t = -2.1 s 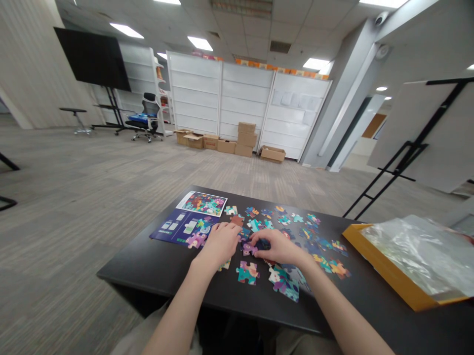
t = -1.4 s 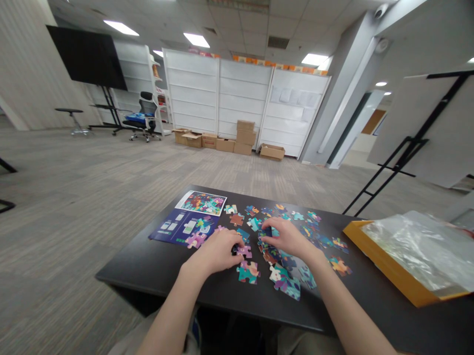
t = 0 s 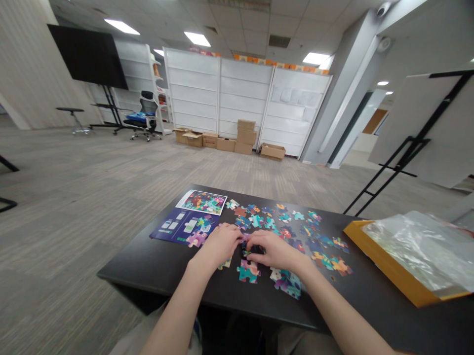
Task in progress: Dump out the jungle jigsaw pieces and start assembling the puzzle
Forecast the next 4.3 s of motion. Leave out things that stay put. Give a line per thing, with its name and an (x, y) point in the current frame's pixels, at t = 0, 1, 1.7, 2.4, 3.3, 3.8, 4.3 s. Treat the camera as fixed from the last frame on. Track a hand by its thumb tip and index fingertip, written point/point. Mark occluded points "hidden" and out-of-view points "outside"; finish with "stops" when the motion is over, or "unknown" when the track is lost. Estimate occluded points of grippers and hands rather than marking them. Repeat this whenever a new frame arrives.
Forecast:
white flower puzzle piece: (276, 274) (276, 274) (276, 274) (276, 274) (276, 274) (277, 270) (254, 252)
right hand: (247, 258)/(247, 255) (267, 238)/(265, 235) (266, 235)/(259, 234) (277, 252)/(275, 244) (334, 226)/(334, 223) (312, 220)/(311, 223) (316, 221)/(315, 224)

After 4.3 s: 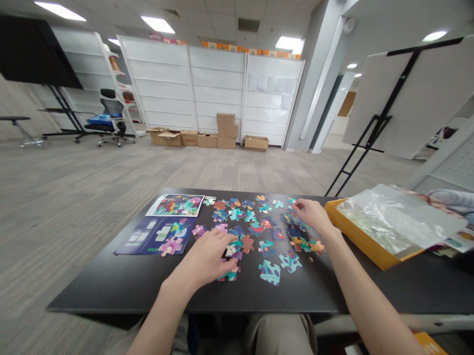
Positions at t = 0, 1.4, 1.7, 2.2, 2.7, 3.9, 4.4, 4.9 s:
blue leaf-pattern corner puzzle piece: (270, 272) (270, 272) (270, 272) (270, 272) (272, 275) (267, 274) (259, 275) (259, 272)
blue leaf-pattern edge puzzle piece: (290, 261) (290, 261) (290, 261) (290, 261) (290, 261) (288, 263) (282, 270) (279, 273)
white flower puzzle piece: (232, 249) hidden hidden hidden (214, 232) stops
left hand: (234, 258)/(239, 243) (217, 233)/(215, 228) (217, 236)/(215, 230) (240, 246)/(241, 237) (271, 292)/(272, 265) (272, 290)/(266, 264) (254, 287)/(266, 265) (260, 284)/(263, 266)
right hand: (295, 206)/(294, 209) (296, 207)/(295, 202) (299, 210)/(302, 210) (301, 208)/(302, 207) (302, 209)/(305, 210) (291, 273)/(284, 266) (287, 278)/(283, 266) (278, 288)/(274, 273)

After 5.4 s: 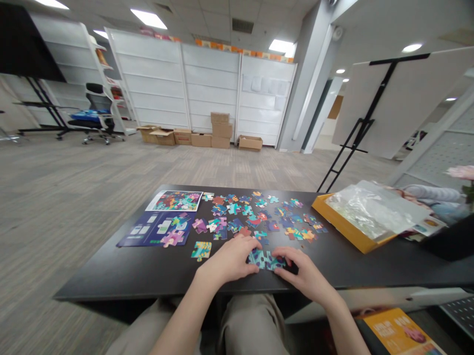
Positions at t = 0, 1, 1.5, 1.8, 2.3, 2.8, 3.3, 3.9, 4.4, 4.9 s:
teal and pink puzzle piece: hidden hidden (228, 257) (228, 258) (209, 228) stops
blue leaf-pattern corner puzzle piece: (257, 258) (258, 261) (258, 259) (258, 260) (243, 263) (240, 259) (240, 260) (246, 253) (249, 251) (243, 250)
blue leaf-pattern edge puzzle piece: (276, 261) (273, 262) (274, 260) (274, 261) (258, 263) (253, 259) (252, 260) (259, 254) (260, 252) (255, 253)
left hand: (257, 270)/(262, 252) (258, 268)/(264, 263) (224, 262)/(226, 248) (225, 264)/(229, 250) (206, 232)/(207, 226) (244, 269)/(245, 257) (244, 269)/(246, 259) (250, 262)/(252, 253) (252, 259)/(252, 250) (245, 260)/(249, 241)
right hand: (276, 269)/(272, 258) (277, 269)/(269, 264) (275, 270)/(269, 262) (274, 269)/(269, 263) (260, 270)/(255, 266) (270, 217)/(265, 216) (300, 197)/(295, 196) (299, 205)/(297, 203) stops

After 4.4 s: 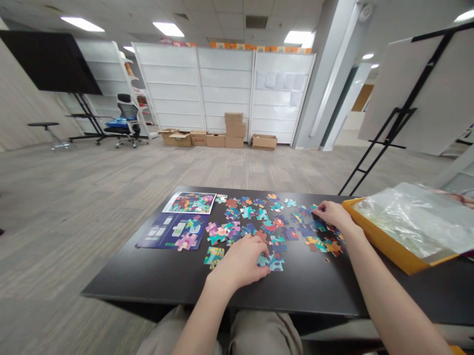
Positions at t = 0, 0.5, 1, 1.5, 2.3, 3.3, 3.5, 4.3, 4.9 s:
blue leaf-pattern corner puzzle piece: (264, 261) (258, 260) (249, 264) (244, 264) stops
blue leaf-pattern edge puzzle piece: (276, 263) (270, 264) (263, 268) stops
yellow and green corner puzzle piece: (214, 256) (214, 256) (214, 256) (214, 256) (214, 256) (217, 257) (215, 255) (287, 267) (316, 267)
left hand: (268, 271)/(268, 261) (260, 271)/(264, 250) (251, 266)/(257, 246) (203, 233)/(206, 227) (220, 263)/(217, 248) (217, 263)/(219, 247) (216, 259)/(213, 250) (284, 276)/(287, 257) (318, 281)/(316, 261)
right hand: (313, 210)/(318, 212) (317, 210)/(319, 209) (318, 210)/(319, 210) (318, 211)/(318, 208) (319, 212)/(317, 207) (317, 212)/(316, 208) (316, 211)/(316, 208) (311, 238)/(307, 237) (320, 264)/(315, 256)

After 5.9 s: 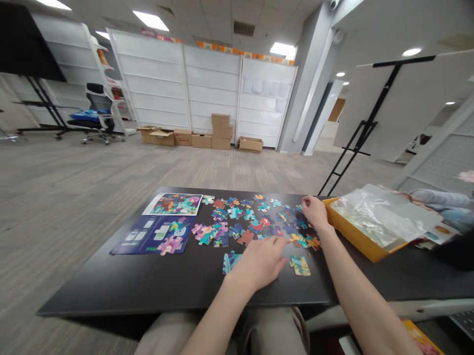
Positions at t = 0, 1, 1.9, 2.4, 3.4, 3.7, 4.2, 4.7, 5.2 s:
teal and pink puzzle piece: (207, 235) (207, 235) (207, 235) (207, 235) (207, 235) (207, 235) (207, 235) (208, 235) (192, 249)
blue leaf-pattern edge puzzle piece: hidden (250, 265) (239, 263) hidden hidden hidden (238, 266) stops
teal, orange and purple edge puzzle piece: hidden (270, 241) (268, 267) stops
left hand: (285, 259)/(288, 244) (252, 277)/(252, 258) (245, 278)/(245, 257) (265, 286)/(264, 251) (266, 278)/(264, 257) (257, 263)/(255, 248) (199, 242)/(198, 231) (211, 241)/(209, 229) (200, 257)/(200, 236)
right hand: (303, 201)/(300, 199) (270, 238)/(265, 233) (261, 264)/(257, 261) (265, 260)/(257, 249) (273, 224)/(272, 222) (273, 225)/(272, 224) stops

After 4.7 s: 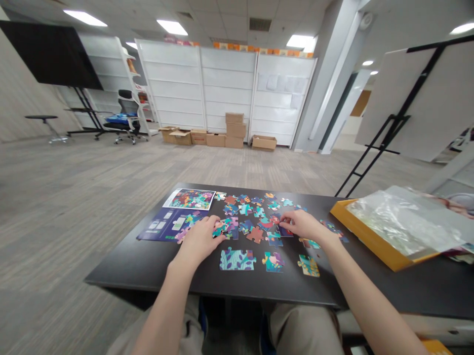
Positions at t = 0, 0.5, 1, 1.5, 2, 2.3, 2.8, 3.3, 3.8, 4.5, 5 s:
teal and pink puzzle piece: (219, 229) (205, 241) hidden hidden hidden (207, 247) stops
white flower puzzle piece: hidden (225, 225) (226, 226) (226, 227) (224, 230) (207, 226) (203, 231) (210, 222) (212, 222) stops
white and green puzzle piece: (220, 196) (220, 196) (220, 196) (220, 196) (220, 196) (220, 196) (220, 196) (220, 196) (220, 196) (222, 194) (238, 201)
left hand: (222, 235)/(221, 224) (212, 249)/(212, 230) (227, 232)/(229, 219) (228, 233)/(231, 217) (226, 232)/(232, 222) (215, 226)/(213, 222) (209, 233)/(208, 229) (214, 222)/(215, 217) (217, 208)/(219, 204) (223, 198)/(225, 191) (241, 196)/(237, 194)
right hand: (281, 223)/(281, 225) (281, 224)/(281, 225) (284, 220)/(284, 221) (288, 216)/(289, 219) (299, 208)/(300, 212) (296, 210)/(295, 210) (291, 212)/(291, 213) stops

